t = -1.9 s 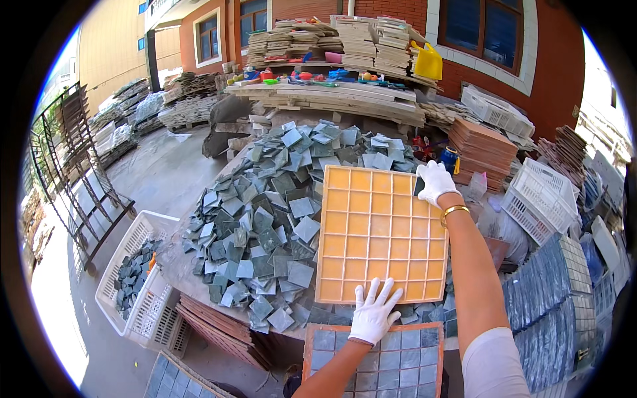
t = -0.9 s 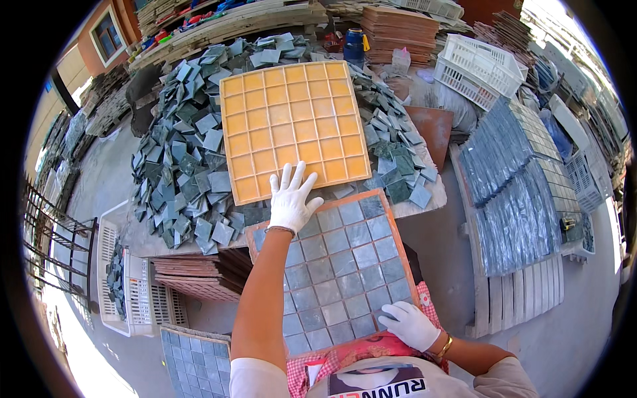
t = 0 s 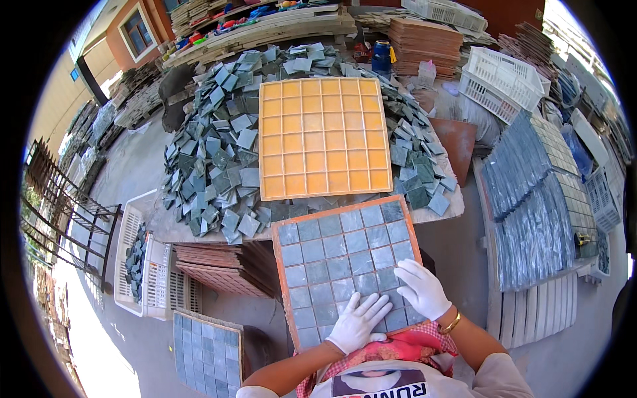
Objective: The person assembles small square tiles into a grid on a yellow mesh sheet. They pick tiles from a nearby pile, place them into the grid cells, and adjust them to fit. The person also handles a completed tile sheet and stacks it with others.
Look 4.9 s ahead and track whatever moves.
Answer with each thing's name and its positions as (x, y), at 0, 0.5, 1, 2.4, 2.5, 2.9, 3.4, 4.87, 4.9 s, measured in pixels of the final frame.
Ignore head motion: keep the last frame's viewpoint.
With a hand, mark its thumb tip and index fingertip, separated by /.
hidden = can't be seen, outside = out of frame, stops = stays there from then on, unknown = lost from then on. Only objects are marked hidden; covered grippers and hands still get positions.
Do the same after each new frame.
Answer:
orange grid tray filled with tiles: (348, 271) (348, 271) (348, 271) (348, 271) (348, 271) (348, 271) (353, 276) (212, 366) (213, 368)
left hand: (386, 338)/(388, 303) (377, 268)/(364, 237) (328, 272)/(304, 245) (395, 323)/(394, 290) (401, 316)/(401, 286) (346, 300)/(333, 272) (287, 300)/(297, 301) outside/(218, 397) outside/(217, 397)
right hand: (397, 292)/(396, 272) (379, 245)/(388, 213) (358, 293)/(363, 254) (407, 303)/(416, 277) (399, 317)/(407, 291) (418, 277)/(430, 249) (425, 292)/(425, 278) (351, 306)/(348, 292) (355, 307)/(353, 294)

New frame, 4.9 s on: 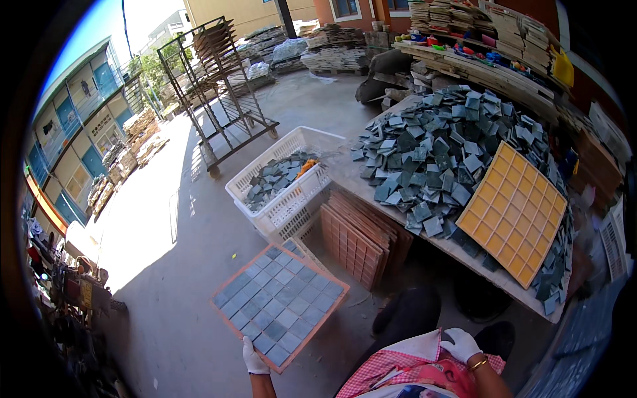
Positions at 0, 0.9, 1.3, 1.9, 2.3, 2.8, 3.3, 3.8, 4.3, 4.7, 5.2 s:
orange grid tray filled with tiles: (279, 303) (291, 297) (286, 296) stops
left hand: (245, 335)/(253, 326) (244, 322)/(246, 334) (351, 312)/(348, 292) (348, 301)/(343, 287) (276, 291)/(263, 281) (273, 255)/(265, 249) (282, 254)/(271, 248) (320, 320)/(313, 300) (323, 316)/(321, 301) (307, 298)/(307, 289) (335, 312)/(331, 310)
right hand: (442, 343)/(446, 332) (447, 352)/(450, 344) (445, 350)/(446, 344) (449, 352)/(451, 347) (444, 352)/(445, 348) (445, 358)/(448, 354) (440, 356)/(442, 353) (440, 357)/(443, 352) (443, 354)/(444, 350) (447, 354)/(449, 350) (448, 354)/(450, 352)

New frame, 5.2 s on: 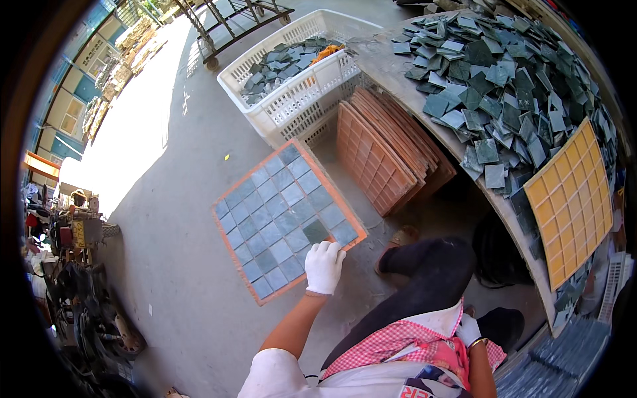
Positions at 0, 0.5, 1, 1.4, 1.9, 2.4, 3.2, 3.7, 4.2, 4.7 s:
dark green square tile: (316, 232) (316, 232) (316, 232) (316, 232) (317, 237) (326, 246) hidden hidden hidden hidden
left hand: (343, 251)/(338, 249) (335, 248)/(333, 250) (307, 248)/(305, 251) (323, 264)/(323, 248) (316, 245)/(313, 230) (326, 258)/(322, 249) (333, 265)/(327, 246) (323, 253)/(317, 235) stops

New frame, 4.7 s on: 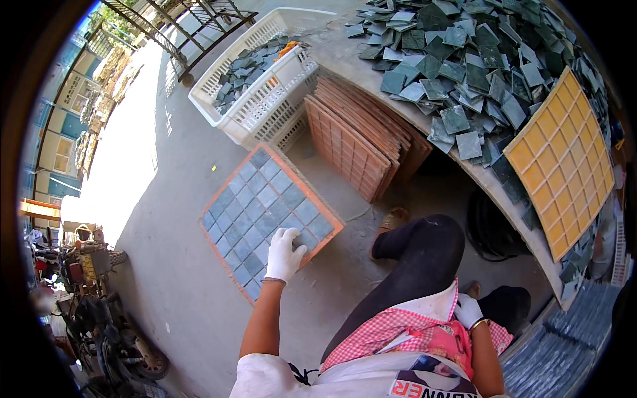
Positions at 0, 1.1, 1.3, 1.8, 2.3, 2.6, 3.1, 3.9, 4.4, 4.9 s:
left hand: (302, 248)/(297, 236) (298, 247)/(303, 228) (296, 245)/(300, 229) (308, 250)/(301, 232) (293, 239)/(296, 232) (299, 244)/(297, 233) (307, 252)/(298, 235) (307, 250)/(302, 239) (326, 263)/(314, 236) (328, 255)/(302, 230)

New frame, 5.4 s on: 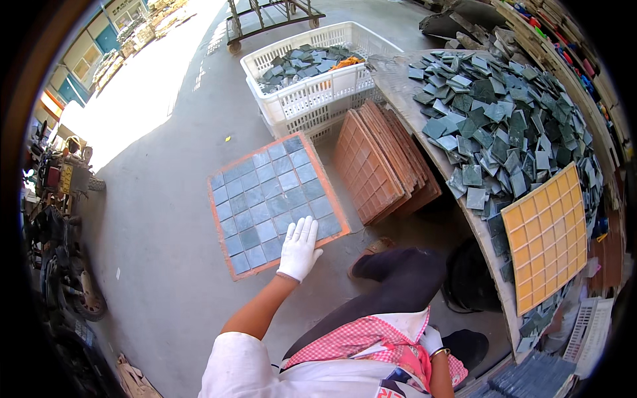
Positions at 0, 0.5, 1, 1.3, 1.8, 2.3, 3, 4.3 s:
left hand: (318, 249)/(313, 221) (319, 247)/(315, 222) (319, 248)/(319, 223) (315, 253)/(307, 220) (316, 248)/(313, 221) (311, 253)/(304, 221) (289, 263)/(274, 231) (315, 245)/(306, 235)

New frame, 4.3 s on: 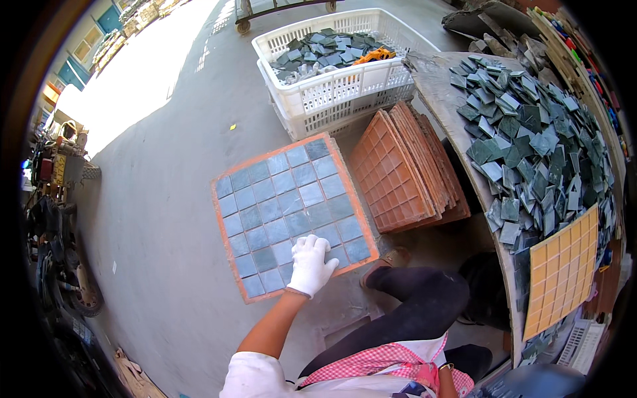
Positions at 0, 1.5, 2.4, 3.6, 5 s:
left hand: (335, 263)/(328, 252) (433, 363)/(443, 363) (433, 343)/(433, 349) (537, 170)/(539, 155) (329, 261)/(326, 236)
right hand: (419, 349)/(420, 347) (457, 378)/(471, 357) (511, 346)/(523, 343) (472, 363)/(477, 359) (478, 357)/(482, 354)

